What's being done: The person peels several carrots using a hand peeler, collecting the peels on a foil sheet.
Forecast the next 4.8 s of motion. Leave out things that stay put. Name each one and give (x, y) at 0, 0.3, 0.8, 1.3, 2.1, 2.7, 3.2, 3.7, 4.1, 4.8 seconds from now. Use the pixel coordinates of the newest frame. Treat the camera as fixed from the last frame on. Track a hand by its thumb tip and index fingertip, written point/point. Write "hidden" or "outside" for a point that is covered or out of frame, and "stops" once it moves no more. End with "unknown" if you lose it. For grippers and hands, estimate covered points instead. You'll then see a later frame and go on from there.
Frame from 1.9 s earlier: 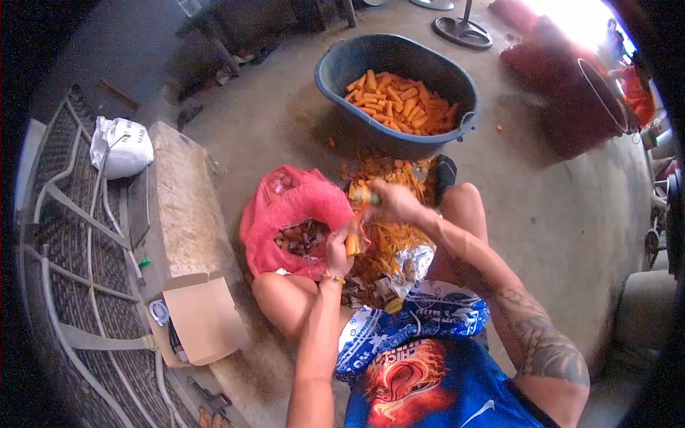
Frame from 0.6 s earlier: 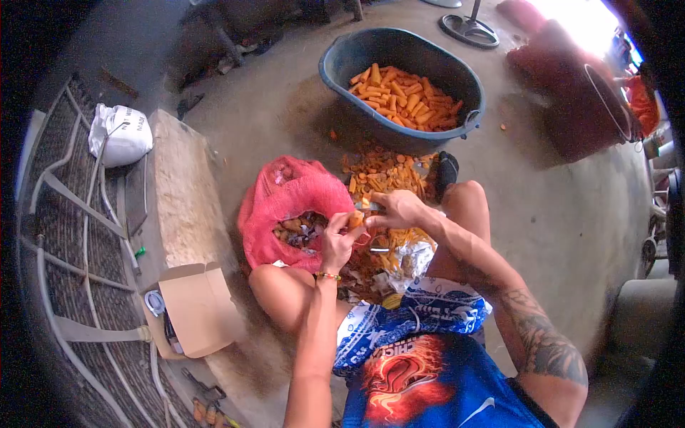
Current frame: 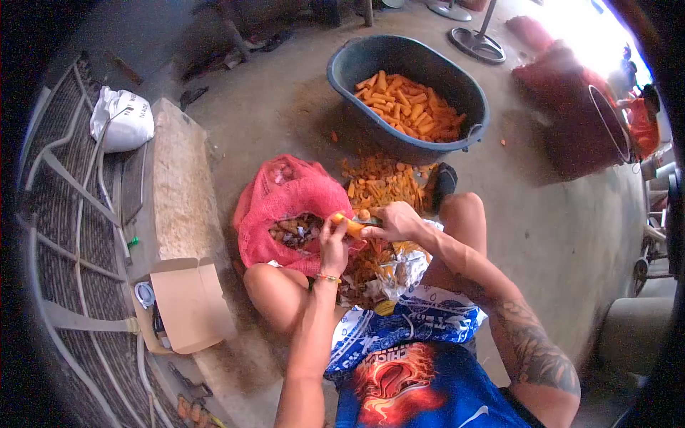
short carrot: (349, 226) (358, 226) (360, 219) (376, 207) hidden hidden hidden hidden hidden hidden
slender carrot: hidden hidden hidden hidden hidden (318, 227) (352, 223) (357, 231) (355, 226) (353, 226)
hand peeler and green-handled knife: (369, 221) (371, 218) (369, 227) (395, 200) (372, 208) (374, 203) (367, 208) (385, 183) (403, 163) (382, 198)
left hand: (340, 217)/(345, 212) (342, 218)/(355, 214) (340, 217)/(356, 214) (356, 235)/(365, 238) (291, 221)/(279, 214) (311, 226)/(315, 231) (344, 212)/(356, 206) (351, 221)/(365, 223) (345, 217)/(363, 215) (347, 217)/(360, 210)
right hand: (362, 236)/(383, 223) (364, 245)/(374, 215) (364, 238)/(373, 222) (383, 204)/(396, 207) (373, 217)/(384, 208) (380, 225)/(382, 203) (364, 229)/(368, 206) (383, 197)/(391, 181) (389, 179)/(399, 165) (375, 204)/(385, 186)

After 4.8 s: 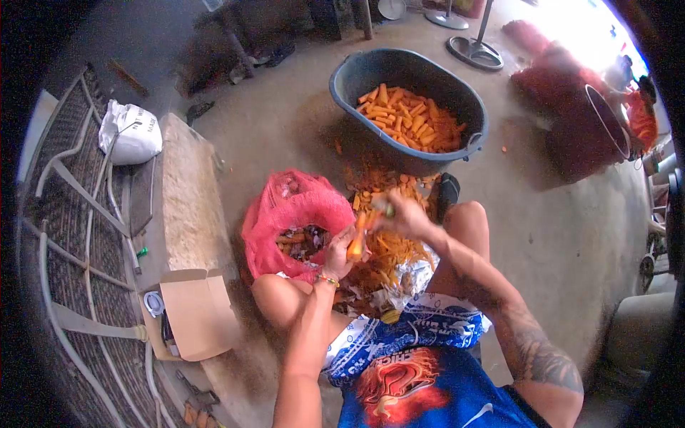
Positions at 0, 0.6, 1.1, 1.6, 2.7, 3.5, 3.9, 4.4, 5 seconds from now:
slender carrot: (358, 236) (357, 239) (357, 238) (356, 240) (353, 241) (361, 235) (366, 232) (362, 236) (402, 114)
hand peeler and green-handled knife: (384, 209) (399, 183) (375, 233) (399, 180) (389, 186) (375, 224) (377, 226) (374, 220) (387, 191)
left hand: (352, 228)/(363, 221) (350, 229)/(364, 231) (349, 226)/(362, 223) (349, 227)/(364, 226) (351, 228)/(365, 231) (345, 225)/(356, 225) (350, 225)/(363, 226) (347, 227)/(357, 231) (329, 231)/(326, 241)
right hand: (378, 215)/(387, 197) (382, 197)/(394, 185) (373, 244)/(375, 223) (386, 192)/(395, 179) (383, 197)/(395, 187) (369, 250)/(382, 227) (366, 244)/(376, 222) (371, 223)/(378, 227) (377, 196)/(383, 192)

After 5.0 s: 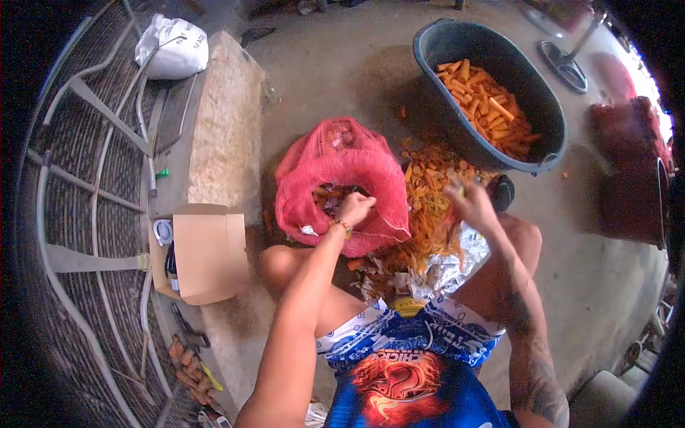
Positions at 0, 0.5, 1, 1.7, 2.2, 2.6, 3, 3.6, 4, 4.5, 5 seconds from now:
stubby carrot: hidden hidden (356, 203) (410, 227) (403, 232) (402, 229) (408, 230) (411, 226) (409, 228) (408, 224) (405, 229)
hand peeler and green-handled knife: (457, 186) (429, 211) (424, 211) (432, 212) (462, 189) (445, 202) (439, 205) (433, 217) (462, 189) (440, 211) (462, 188)
left hand: (374, 200)/(368, 209) (317, 200)/(311, 202) (355, 200)/(352, 204) (408, 211)/(424, 217) (398, 212)/(417, 222) stops
right hand: (446, 188)/(450, 184) (427, 219)/(440, 213) (427, 222)/(436, 214) (424, 229)/(435, 203) (446, 199)/(469, 187) (439, 207)/(452, 196) (432, 219)/(450, 195) (422, 238)/(435, 209) (447, 199)/(465, 186) (430, 224)/(443, 207) (446, 198)/(464, 187)

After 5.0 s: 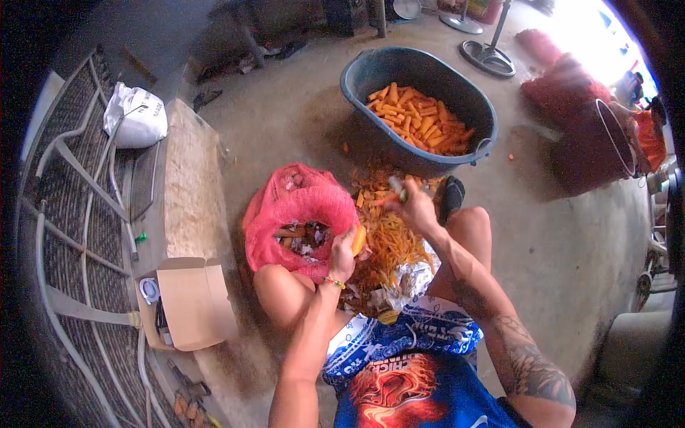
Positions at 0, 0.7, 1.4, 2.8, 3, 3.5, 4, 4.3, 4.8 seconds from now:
stubby carrot: (359, 240) (358, 239) (364, 232) (368, 231) (363, 229) (365, 232) (357, 226) (396, 103) hidden
hand peeler and green-handled knife: (398, 190) (400, 189) (383, 218) (376, 239) (379, 224) (377, 221) (382, 216) (402, 195) (374, 218)
left hand: (351, 225)/(366, 227) (349, 225)/(367, 224) (369, 239)/(368, 228) (355, 226)/(368, 226) (349, 224)/(361, 222) (350, 227)/(363, 225) (351, 222)/(362, 225) (357, 151)/(368, 148) (294, 242)/(295, 243)
right hand: (386, 202)/(400, 189) (388, 201)/(402, 187) (382, 230)/(391, 215) (370, 250)/(391, 240) (369, 242)/(381, 226) (368, 243)/(381, 222) (375, 226)/(386, 219) (393, 204)/(395, 199) (376, 219)/(391, 222)

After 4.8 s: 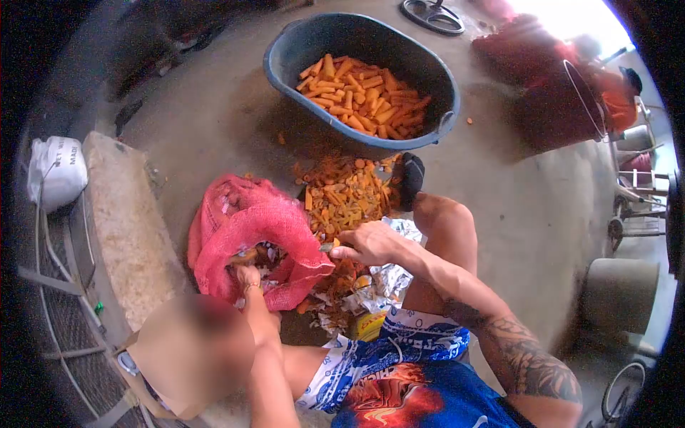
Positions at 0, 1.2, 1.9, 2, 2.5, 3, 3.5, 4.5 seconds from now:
large tapered carrot: hidden (266, 263) (311, 289) (312, 278) (315, 285) (319, 291) (314, 289) (317, 286)
hand peeler and green-handled knife: (332, 248) (337, 232) (362, 204) (340, 264) (348, 215) (357, 217) (350, 209) (364, 183)
left hand: (248, 265)/(249, 266) (257, 273)/(270, 257) (299, 280)/(317, 269) (300, 268)/(316, 258) (304, 271)/(318, 262) (315, 275)/(322, 258) (305, 270)/(320, 259) (312, 268)/(326, 258)
right hand: (334, 254)/(353, 245) (341, 255)/(336, 232) (350, 223)/(353, 210) (337, 271)/(330, 250) (348, 230)/(345, 210) (351, 228)/(352, 217) (347, 223)/(348, 203) (357, 199)/(364, 183)

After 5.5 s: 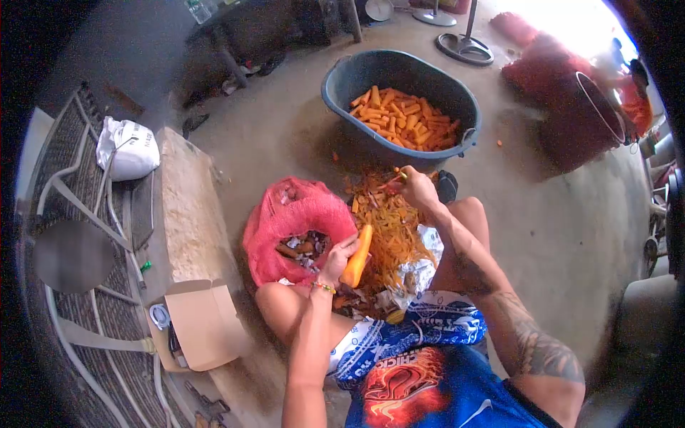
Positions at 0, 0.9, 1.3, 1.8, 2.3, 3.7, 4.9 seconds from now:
large tapered carrot: (358, 257) (351, 247) (351, 248) (353, 251) (350, 251) (344, 242) (342, 240)
hand peeler and green-handled knife: (397, 178) (382, 202) (374, 223) (373, 231) (386, 191) (363, 231) (363, 226)
left hand: (356, 240)/(367, 235) (342, 230)/(357, 231) (343, 228)/(359, 233) (343, 231)/(359, 237) (344, 234)/(363, 238) (328, 229)/(340, 230) (329, 228)/(332, 232)
right hand: (397, 184)/(402, 178) (373, 211)/(380, 199) (371, 231)/(367, 207) (372, 239)/(370, 223) (382, 199)/(387, 183) (362, 257)/(371, 233) (361, 256)/(378, 228)

